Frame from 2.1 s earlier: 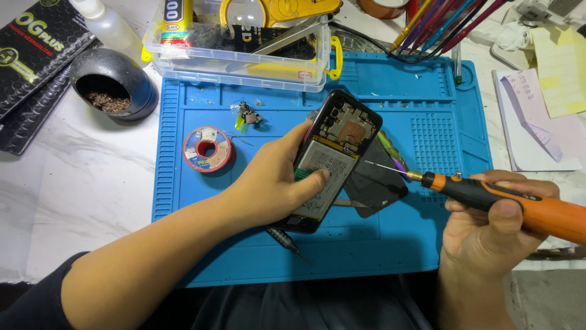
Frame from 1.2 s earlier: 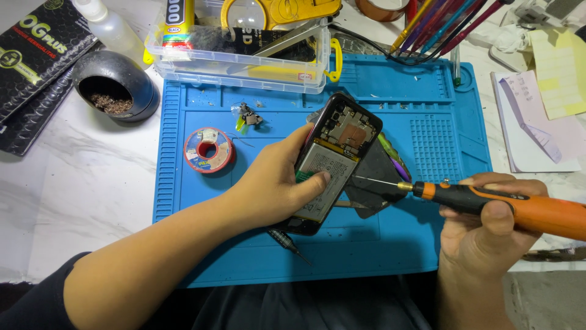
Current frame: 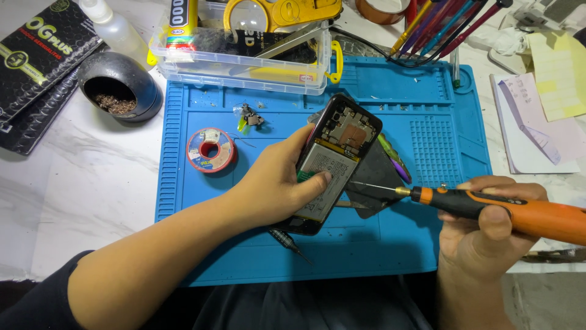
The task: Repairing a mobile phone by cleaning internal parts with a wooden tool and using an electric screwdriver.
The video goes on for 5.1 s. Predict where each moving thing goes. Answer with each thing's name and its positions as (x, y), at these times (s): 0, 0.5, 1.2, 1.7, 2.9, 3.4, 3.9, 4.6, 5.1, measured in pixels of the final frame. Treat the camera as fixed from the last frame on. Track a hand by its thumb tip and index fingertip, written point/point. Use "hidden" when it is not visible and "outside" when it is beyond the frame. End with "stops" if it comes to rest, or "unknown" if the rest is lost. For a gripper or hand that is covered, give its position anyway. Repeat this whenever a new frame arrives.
opened black smartphone with exposed battery: (331, 164) (332, 164) (332, 165) (332, 165) (330, 158) (302, 120) (293, 113) (294, 113) (299, 117)
orange and black electric rotary tool: (499, 210) (489, 215) (483, 217) (477, 221) (503, 209) (455, 265) (401, 277) (398, 274) (397, 271)
left hand: (326, 176)/(333, 137) (326, 175)/(332, 139) (325, 177)/(332, 138) (326, 177)/(333, 138) (326, 169)/(330, 122) (304, 132)/(293, 106) (298, 126)/(288, 98) (300, 126)/(288, 98) (304, 130)/(295, 100)
right hand: (488, 206)/(494, 192) (476, 211)/(485, 195) (466, 216)/(474, 198) (456, 225)/(459, 205) (502, 214)/(494, 189) (426, 260)/(471, 245) (375, 269)/(401, 267) (376, 267)/(400, 264) (375, 265)/(398, 261)

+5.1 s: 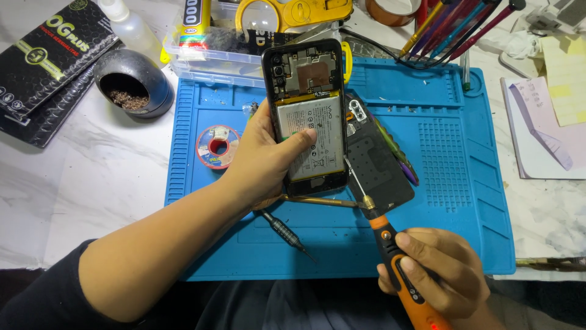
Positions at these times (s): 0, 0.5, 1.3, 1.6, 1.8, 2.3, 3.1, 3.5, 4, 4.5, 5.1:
opened black smartphone with exposed battery: (308, 118) (310, 121) (310, 119) (311, 120) (311, 120) (312, 122) (313, 124) (320, 130) (326, 133) (328, 136) (332, 138)
orange and black electric rotary tool: (403, 274) (407, 275) (405, 274) (404, 274) (405, 275) (405, 273) (407, 271) (500, 240) (496, 220) (509, 226) (506, 223)
left hand: (313, 131)/(304, 101) (316, 134)/(306, 105) (315, 134)/(307, 105) (316, 135)/(307, 105) (315, 134)/(306, 104) (317, 136)/(308, 109) (317, 138)/(309, 109) (324, 144)/(321, 110) (324, 150)/(324, 110) (322, 156)/(327, 112) (323, 160)/(331, 113)
right hand: (381, 267)/(404, 264) (383, 267)/(409, 262) (381, 262)/(407, 263) (380, 264)/(405, 262) (382, 262)/(407, 262) (382, 264)/(406, 261) (383, 262)/(409, 260) (493, 237)/(487, 214) (455, 207)/(500, 195) (486, 224)/(493, 204) (476, 215)/(495, 202)

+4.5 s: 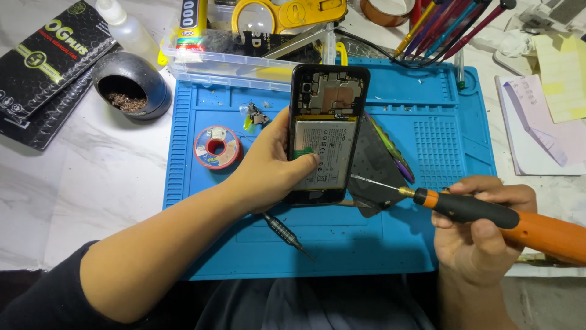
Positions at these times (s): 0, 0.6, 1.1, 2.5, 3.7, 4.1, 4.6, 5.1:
orange and black electric rotary tool: (504, 221) (500, 218) (497, 219) (495, 224) (492, 224) (490, 224) (490, 227) (510, 216)
left hand: (318, 155)/(323, 111) (319, 158)/(327, 112) (320, 159)/(326, 111) (321, 160)/(329, 113) (324, 163)/(330, 115) (325, 160)/(329, 114) (324, 161)/(329, 115) (302, 126)/(315, 110)
right hand: (480, 219)/(487, 199) (471, 210)/(489, 198) (470, 214)/(488, 202) (464, 216)/(486, 203) (462, 218)/(480, 203) (457, 215)/(475, 203) (458, 219)/(472, 207) (492, 213)/(503, 197)

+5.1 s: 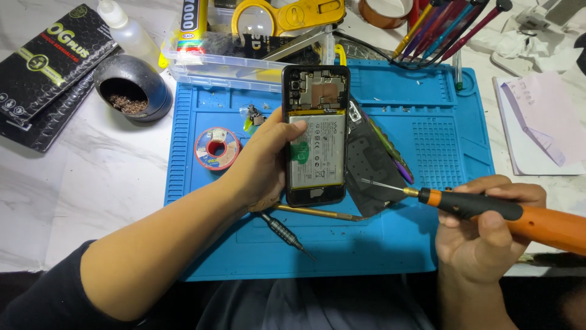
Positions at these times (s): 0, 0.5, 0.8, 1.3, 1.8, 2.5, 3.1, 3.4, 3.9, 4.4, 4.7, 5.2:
opened black smartphone with exposed battery: (316, 135) (322, 142) (325, 144) (328, 147) (328, 146) (330, 147) (329, 148) (329, 148) (314, 135) (296, 120) stops
orange and black electric rotary tool: (506, 215) (463, 249) (417, 240) (417, 238) (415, 238) (417, 239) (419, 239) (419, 242) (432, 245) (418, 255) (411, 251) (414, 251)
left hand: (301, 128)/(313, 112) (282, 110)/(327, 111) (260, 98)/(332, 107) (261, 102)/(335, 110) (262, 102)/(335, 109) (266, 102)/(336, 111) (267, 102)/(335, 107) (268, 103)/(336, 107) (275, 105)/(315, 102) (281, 108)/(292, 89) (277, 104)/(289, 93) (276, 102)/(286, 89)
right hand: (489, 213)/(499, 197) (443, 253)/(455, 226) (391, 236)/(414, 217) (390, 237)/(415, 219) (387, 235)/(413, 218) (391, 233)/(414, 217) (393, 233)/(416, 218) (393, 234)/(418, 218) (412, 241)/(443, 223) (392, 245)/(408, 230) (388, 243)/(402, 229) (388, 241)/(403, 228)

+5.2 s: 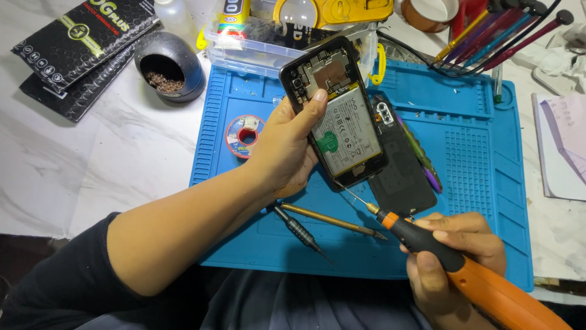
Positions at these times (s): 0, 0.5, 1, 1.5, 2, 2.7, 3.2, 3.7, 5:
orange and black electric rotary tool: (455, 263) (460, 266) (463, 267) (465, 267) (468, 266) (465, 267) (468, 266) (475, 268) (461, 268)
right hand: (428, 250)/(444, 238) (435, 255)/(449, 242) (438, 255)/(450, 241) (439, 256)/(451, 242) (443, 254)/(455, 241) (439, 255)/(453, 242) (442, 254)/(455, 242) (453, 256)/(467, 245) (438, 255)/(456, 247)

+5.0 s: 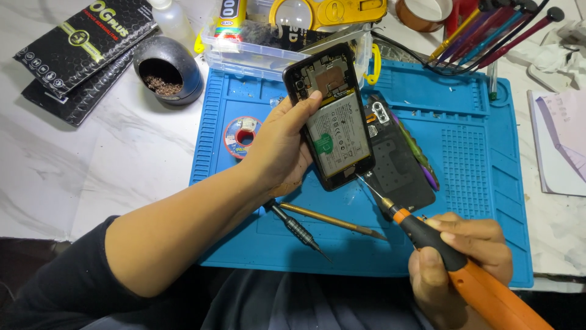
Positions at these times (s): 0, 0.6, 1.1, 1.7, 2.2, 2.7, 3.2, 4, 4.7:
orange and black electric rotary tool: (457, 264) (456, 266) (455, 267) (460, 272) (454, 270) (448, 273) stops
right hand: (434, 252)/(451, 243) (431, 250)/(452, 244) (431, 254)/(450, 246) (440, 258)/(459, 250) (432, 254)/(451, 249) (424, 258)/(445, 252) (420, 260)/(438, 251) (418, 259)/(442, 251) (423, 262)/(445, 255)

